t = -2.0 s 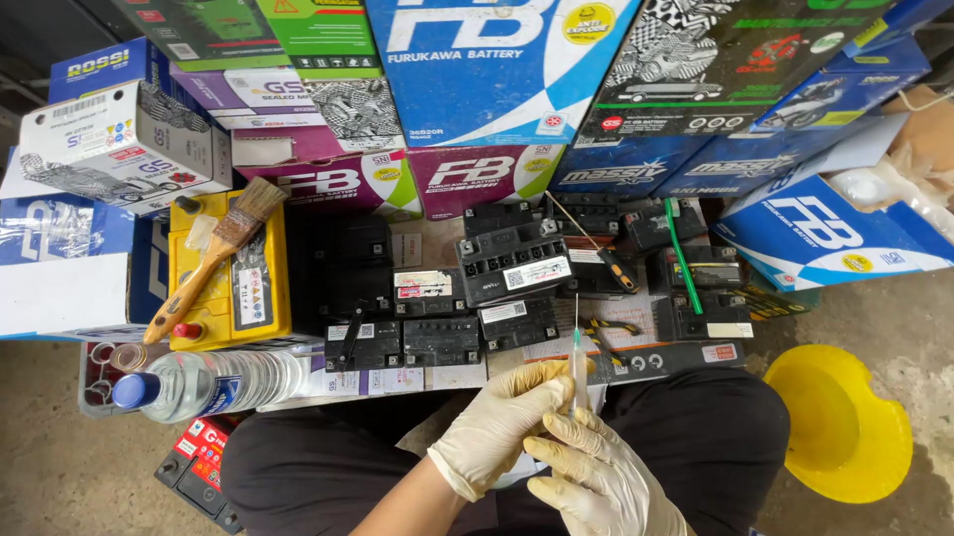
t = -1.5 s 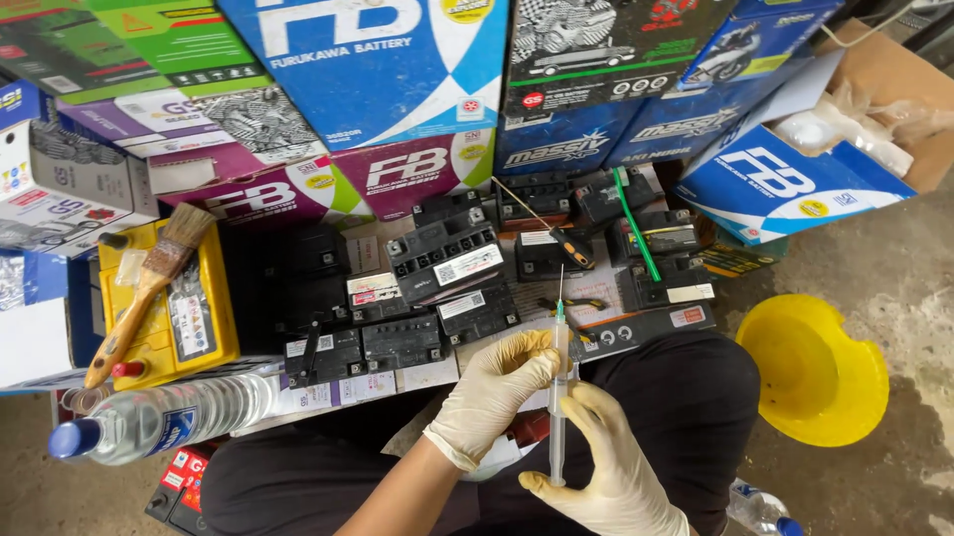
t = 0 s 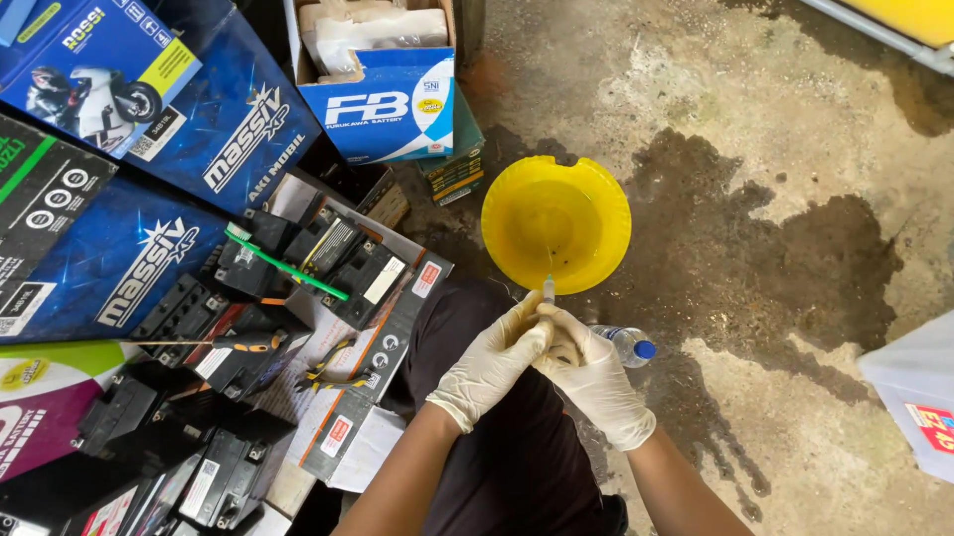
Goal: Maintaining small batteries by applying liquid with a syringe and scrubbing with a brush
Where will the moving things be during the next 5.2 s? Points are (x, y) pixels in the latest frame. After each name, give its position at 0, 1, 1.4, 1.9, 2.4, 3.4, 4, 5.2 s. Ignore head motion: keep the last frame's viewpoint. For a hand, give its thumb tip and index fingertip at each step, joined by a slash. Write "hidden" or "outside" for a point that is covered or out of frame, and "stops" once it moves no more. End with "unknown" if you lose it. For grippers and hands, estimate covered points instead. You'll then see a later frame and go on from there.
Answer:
clear plastic syringe with green needle hub: (547, 301) (548, 301) (548, 293) (544, 295) (540, 298) outside outside outside
left hand: (554, 329)/(546, 293) (554, 331)/(544, 290) (552, 328)/(542, 292) (544, 330)/(542, 304) (536, 333)/(536, 309) outside outside outside
right hand: (524, 356)/(537, 303) (544, 336)/(545, 309) (540, 326)/(541, 301) (537, 333)/(533, 312) (533, 338)/(527, 322) outside outside outside

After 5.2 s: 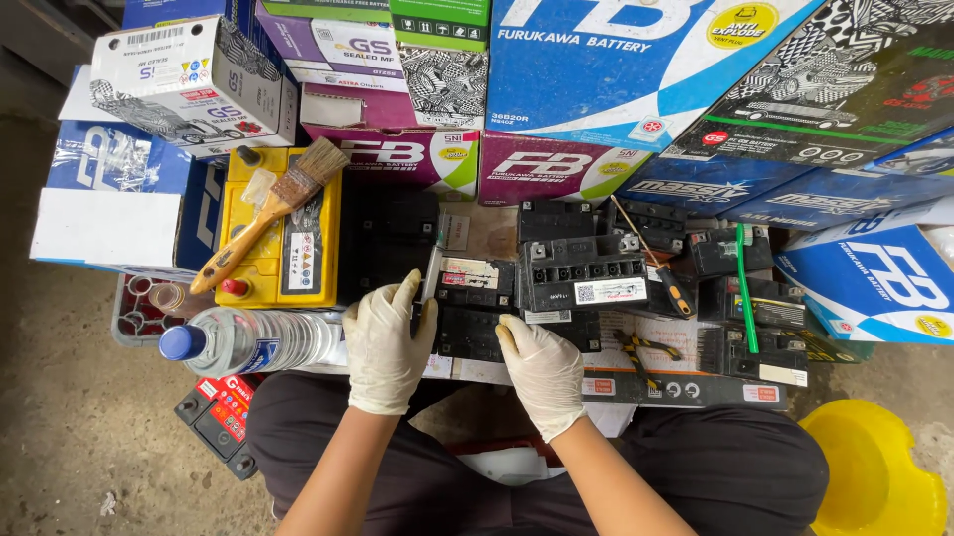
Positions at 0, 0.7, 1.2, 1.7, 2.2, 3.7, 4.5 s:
clear plastic syringe with green needle hub: (432, 272) (445, 257) stops
left hand: (427, 300)/(417, 275) (438, 319)/(439, 294) (457, 318)/(455, 297) (454, 324)/(455, 297) (451, 323)/(453, 299) (457, 315)/(461, 304) (460, 310)/(460, 304)
right hand: (501, 333)/(505, 325) (613, 353)/(618, 337) (645, 272)/(646, 256) (643, 279)/(649, 247) (651, 280)/(645, 258) (635, 338)/(645, 299) (585, 317)/(677, 214)

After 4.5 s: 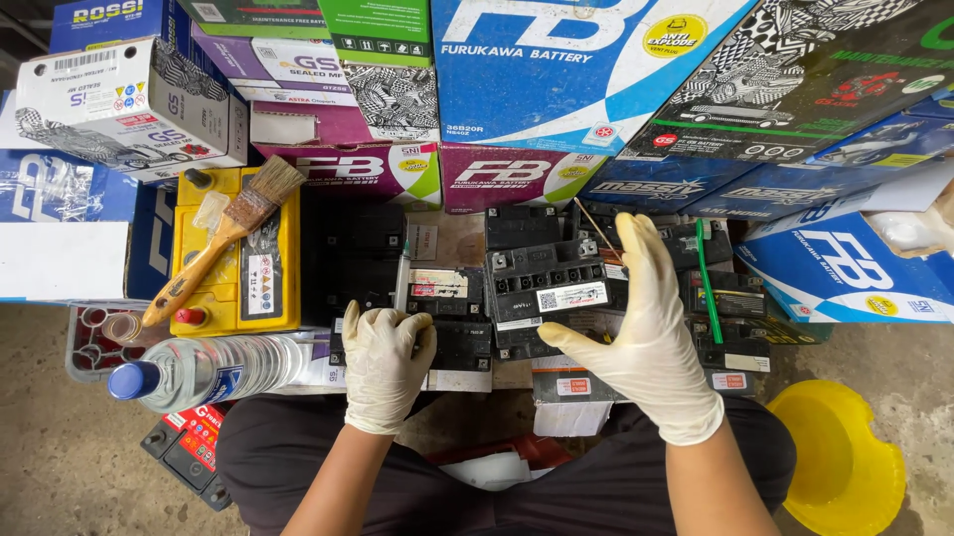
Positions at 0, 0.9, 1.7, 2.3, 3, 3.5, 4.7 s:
left hand: (427, 326)/(427, 320) (503, 282)/(506, 276) (483, 298)/(499, 272) (483, 305)/(504, 279) (493, 306)/(510, 283) (480, 303)/(500, 277) (438, 329)/(437, 322)
right hand: (546, 329)/(626, 223) (537, 318)/(578, 221) stops

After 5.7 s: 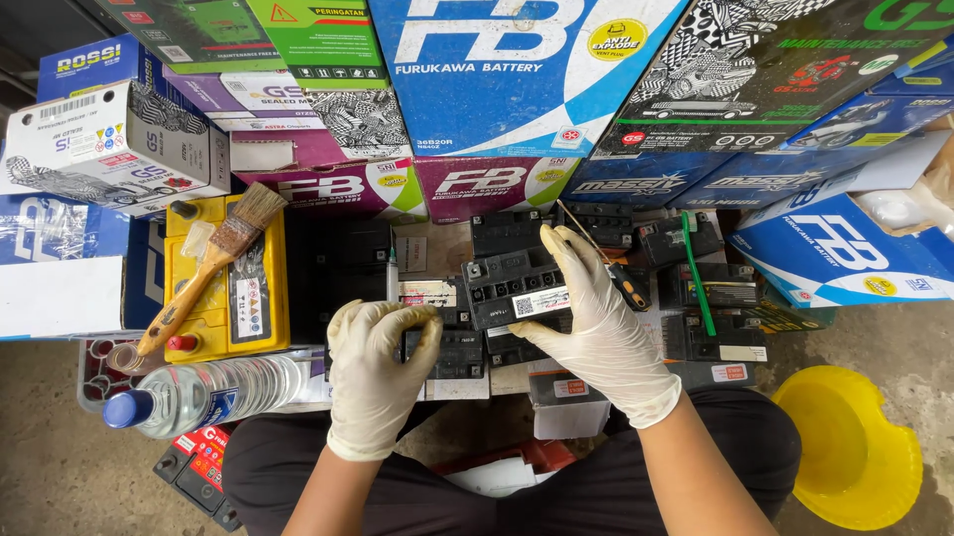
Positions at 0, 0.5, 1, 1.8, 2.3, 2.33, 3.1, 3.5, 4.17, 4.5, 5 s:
left hand: (435, 318)/(428, 316) (499, 289)/(501, 278) (497, 299)/(498, 280) (505, 317)/(503, 290) (505, 319)/(500, 286) (504, 318)/(499, 286) (507, 316)/(504, 283) (505, 319)/(505, 281) (434, 342)/(434, 320) (440, 344)/(443, 333) (437, 336)/(439, 337)
right hand: (512, 324)/(545, 231) (512, 327)/(544, 231) (514, 328)/(545, 231) (517, 326)/(545, 232) (517, 326)/(547, 233) (517, 327)/(547, 232) (518, 326)/(546, 233) (517, 326)/(547, 232) (518, 320)/(500, 285) stops

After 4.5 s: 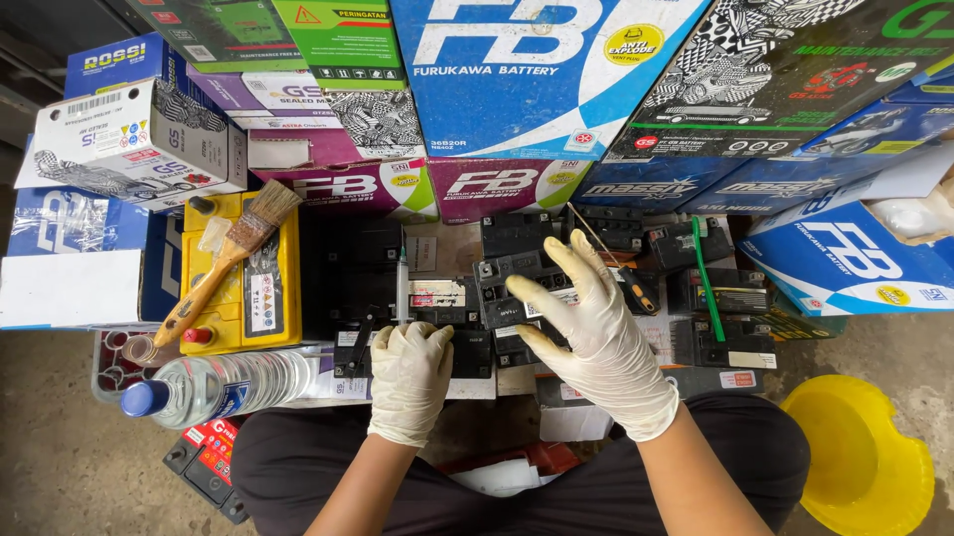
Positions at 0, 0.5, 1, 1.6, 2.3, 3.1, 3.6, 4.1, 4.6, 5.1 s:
left hand: (448, 342)/(451, 331) (445, 333)/(446, 335) (445, 333)/(446, 333) (508, 292)/(510, 283) (528, 284)/(529, 286) (533, 295)/(537, 291) (529, 294)/(534, 287) (522, 297)/(528, 280) (526, 286)/(527, 278) (519, 284)/(521, 278)
right hand: (521, 324)/(513, 283) (528, 319)/(513, 284) (520, 323)/(510, 285) (520, 322)/(558, 232) stops

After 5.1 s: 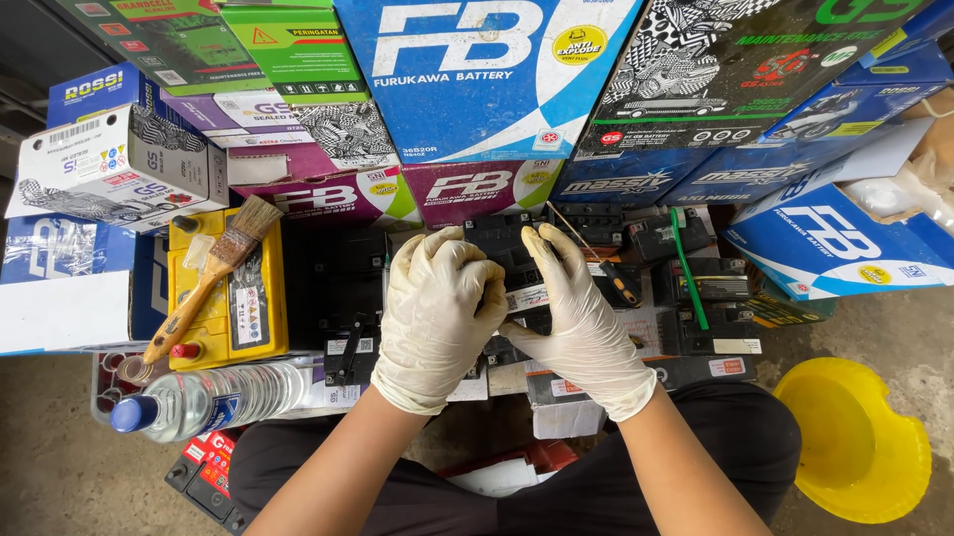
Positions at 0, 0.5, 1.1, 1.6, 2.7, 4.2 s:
left hand: (494, 283)/(495, 277) (489, 288)/(493, 278) (487, 293)/(496, 282) (493, 283)/(495, 277) (501, 277)/(505, 272) (465, 283)/(476, 264)
right hand: (507, 326)/(525, 228) (502, 325)/(522, 224) (503, 325)/(520, 225) (505, 325)/(521, 228) (503, 324)/(518, 227) (503, 289)/(501, 281)

